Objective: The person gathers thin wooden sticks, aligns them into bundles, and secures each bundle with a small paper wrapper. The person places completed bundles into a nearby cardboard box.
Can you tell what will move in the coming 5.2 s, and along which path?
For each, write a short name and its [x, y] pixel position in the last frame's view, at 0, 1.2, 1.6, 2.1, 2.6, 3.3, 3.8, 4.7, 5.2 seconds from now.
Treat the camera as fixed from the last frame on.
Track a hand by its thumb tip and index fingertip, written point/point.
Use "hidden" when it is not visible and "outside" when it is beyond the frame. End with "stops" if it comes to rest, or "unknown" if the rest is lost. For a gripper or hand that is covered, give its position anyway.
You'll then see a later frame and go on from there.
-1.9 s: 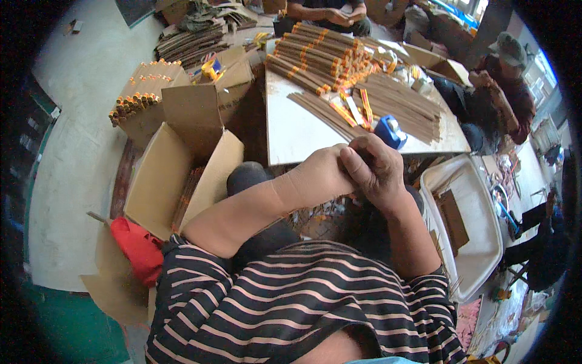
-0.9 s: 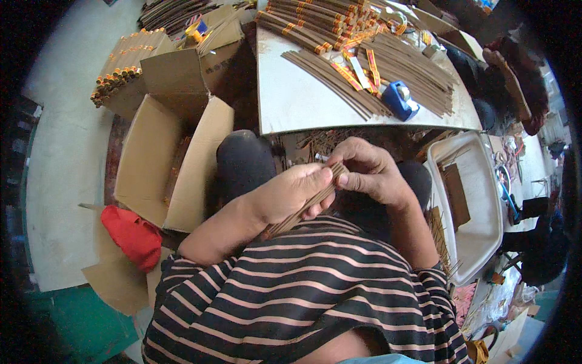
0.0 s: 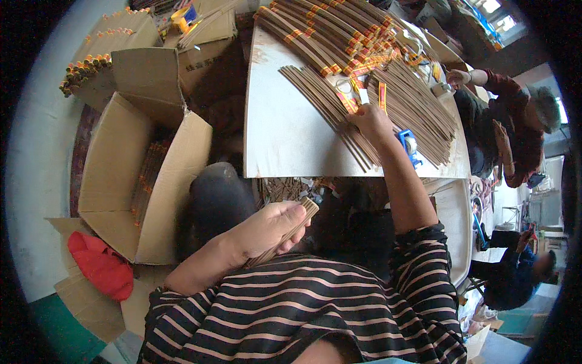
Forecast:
banded bundle of wooden sticks: [264, 256] [250, 272] [257, 300] [262, 307] [262, 305] [271, 307] [281, 307] [341, 264] [313, 298]
red and yellow paper wrapper: [364, 96] [326, 235] [328, 285] [335, 288] [333, 284] [339, 287] [349, 291] [353, 281] [351, 289]
left hand: [305, 206]/[307, 227] [289, 206]/[302, 198] [306, 240]/[316, 250] [325, 258]/[331, 250] [323, 258]/[332, 241] [323, 255]/[337, 248] [326, 251]/[340, 250] [347, 267]/[346, 236] [349, 274]/[333, 221]
right hand: [350, 117]/[361, 117] [318, 214]/[320, 216] [318, 247]/[307, 243] [336, 264]/[336, 263] [332, 260]/[332, 262] [333, 262]/[334, 264] [338, 263]/[341, 261] [350, 267]/[340, 253] [351, 281]/[343, 264]

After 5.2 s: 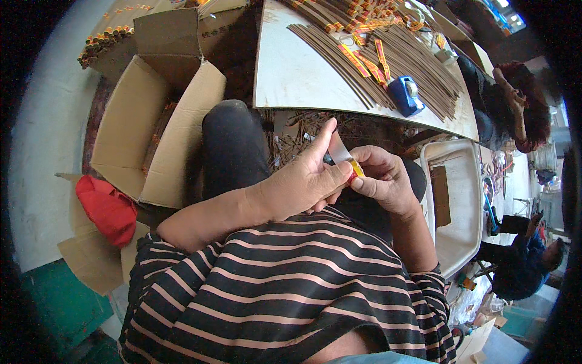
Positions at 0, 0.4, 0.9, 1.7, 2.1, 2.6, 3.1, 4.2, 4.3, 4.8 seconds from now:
banded bundle of wooden sticks: [314, 206] [311, 210] [300, 211] [290, 208] [302, 197] [282, 208] [293, 205] [369, 103] stops
red and yellow paper wrapper: [350, 163] [349, 167] [355, 185] [346, 166] [342, 150] [342, 154] [350, 161] [411, 66] stops
piece of clear tape: hidden hidden hidden hidden hidden hidden hidden [410, 104] [411, 103] [414, 118]
left hand: [351, 168]/[334, 130] [352, 174]/[340, 139] [342, 174]/[345, 145] [339, 159]/[340, 137] [338, 149]/[340, 150] [335, 141]/[345, 154] [350, 165]/[350, 175] [411, 62]/[410, 73] stops
right hand: [354, 181]/[345, 167] [354, 184]/[349, 170] [359, 189]/[352, 178] [379, 167]/[368, 152] [339, 164]/[345, 167] [347, 158]/[350, 150] [348, 177]/[352, 158] [410, 102]/[411, 109] [412, 103]/[411, 107] [417, 117]/[414, 121]

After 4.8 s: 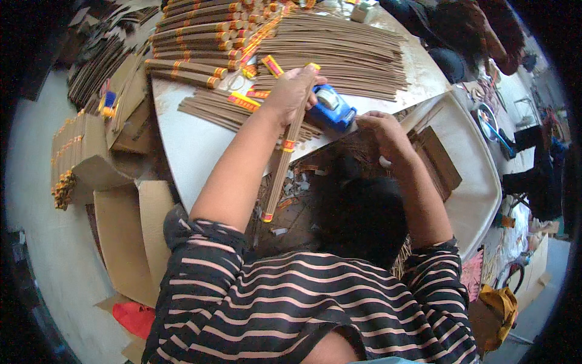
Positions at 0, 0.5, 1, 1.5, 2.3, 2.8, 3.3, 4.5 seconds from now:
banded bundle of wooden sticks: [288, 146] [284, 144] [214, 275] [215, 324] [220, 327] [224, 326] [227, 330] [228, 334]
red and yellow paper wrapper: [314, 66] [310, 67] [263, 171] [236, 255] [239, 257] [245, 253] [245, 259] [246, 265]
piece of clear tape: [355, 122] [352, 129] [304, 203] [246, 262] hidden hidden hidden hidden
left hand: [313, 65]/[318, 76] [307, 64]/[312, 76] [251, 169]/[273, 191] [227, 254]/[250, 262] [230, 260]/[256, 265] [233, 259]/[261, 262] [221, 259]/[259, 262] [231, 265]/[257, 275]
right hand: [357, 119]/[357, 124] [352, 126]/[355, 134] [313, 207]/[319, 207] [249, 271]/[260, 266] [248, 269]/[263, 264] [254, 271]/[279, 256] [250, 277]/[267, 248] [246, 279]/[236, 256]

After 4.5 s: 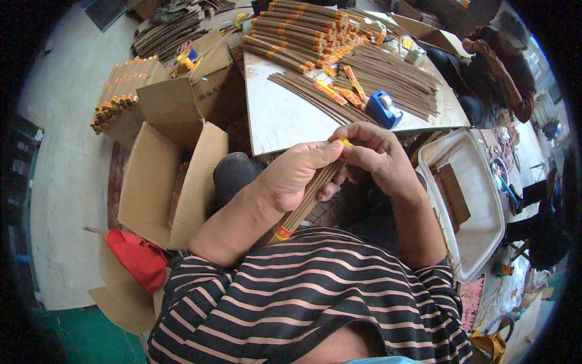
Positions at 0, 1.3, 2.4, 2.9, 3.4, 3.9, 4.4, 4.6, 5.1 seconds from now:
banded bundle of wooden sticks: [284, 232] [275, 123] [258, 114] [208, 123] [132, 157] [193, 188] hidden hidden hidden
red and yellow paper wrapper: [344, 144] [251, 10] [204, 50] [162, 72] [184, 135] [196, 161] hidden hidden hidden
left hand: [333, 141]/[345, 159] [272, 13]/[286, 19] [262, 89]/[265, 106] [191, 104]/[214, 103] [128, 134]/[131, 137] [196, 191]/[193, 190] [198, 200]/[198, 198] [179, 185]/[180, 184] [273, 86]/[274, 84]
right hand: [344, 150]/[335, 140] [362, 130]/[350, 121] [276, 171]/[285, 167] [225, 174]/[236, 177] [248, 148]/[250, 155] [274, 141]/[275, 145] [289, 140]/[292, 146] [335, 129]/[336, 133] [400, 93]/[400, 79]

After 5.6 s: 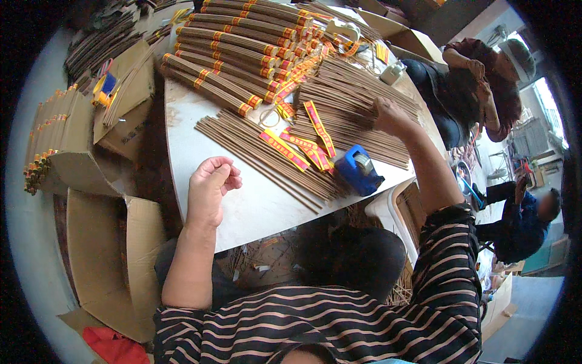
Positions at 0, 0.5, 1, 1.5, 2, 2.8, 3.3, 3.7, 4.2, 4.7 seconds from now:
bunch of loose wooden sticks: [350, 98] [349, 100] [360, 93] [355, 88] [224, 153] [216, 130] [206, 137] [195, 159] [222, 190] [225, 189]
left hand: [227, 166]/[230, 163] [228, 166]/[232, 165] [230, 167]/[233, 166] [246, 168]/[250, 164] [219, 161]/[215, 157] [219, 154]/[224, 125] [196, 157]/[203, 121] [175, 164]/[184, 141] [191, 190]/[207, 149] [201, 178]/[215, 159]
right hand: [375, 124]/[377, 109] [377, 122]/[377, 110] [383, 114]/[387, 108] [372, 121]/[378, 122] [221, 234]/[234, 220] [206, 191]/[210, 187] [210, 200]/[212, 191] [211, 216]/[211, 210] [233, 211]/[221, 214] [240, 207]/[224, 215]

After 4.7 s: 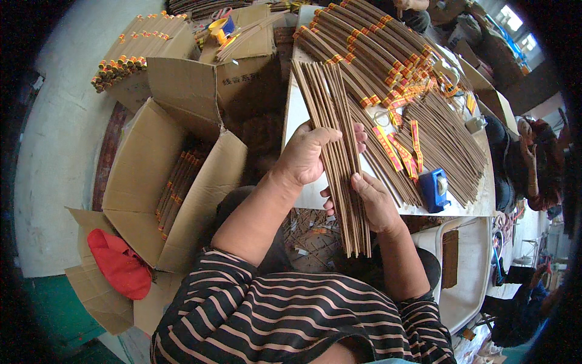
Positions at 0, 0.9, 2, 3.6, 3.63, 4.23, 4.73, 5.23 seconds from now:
bunch of loose wooden sticks: [338, 157] [335, 159] [334, 160] [332, 167] [332, 168] [327, 159] [325, 159] [319, 149]
left hand: [339, 134]/[354, 126] [325, 141]/[353, 121] [335, 138]/[345, 109] [325, 131]/[341, 109] [326, 130]/[340, 109] [327, 121]/[330, 105] [323, 119]/[325, 111] [318, 104]/[318, 101]
right hand: [357, 173]/[334, 176] [355, 178]/[337, 173] [337, 195]/[333, 175] [356, 174]/[333, 174] [356, 174]/[333, 175] [348, 176]/[344, 183] [348, 175]/[346, 181] [327, 193]/[331, 182]

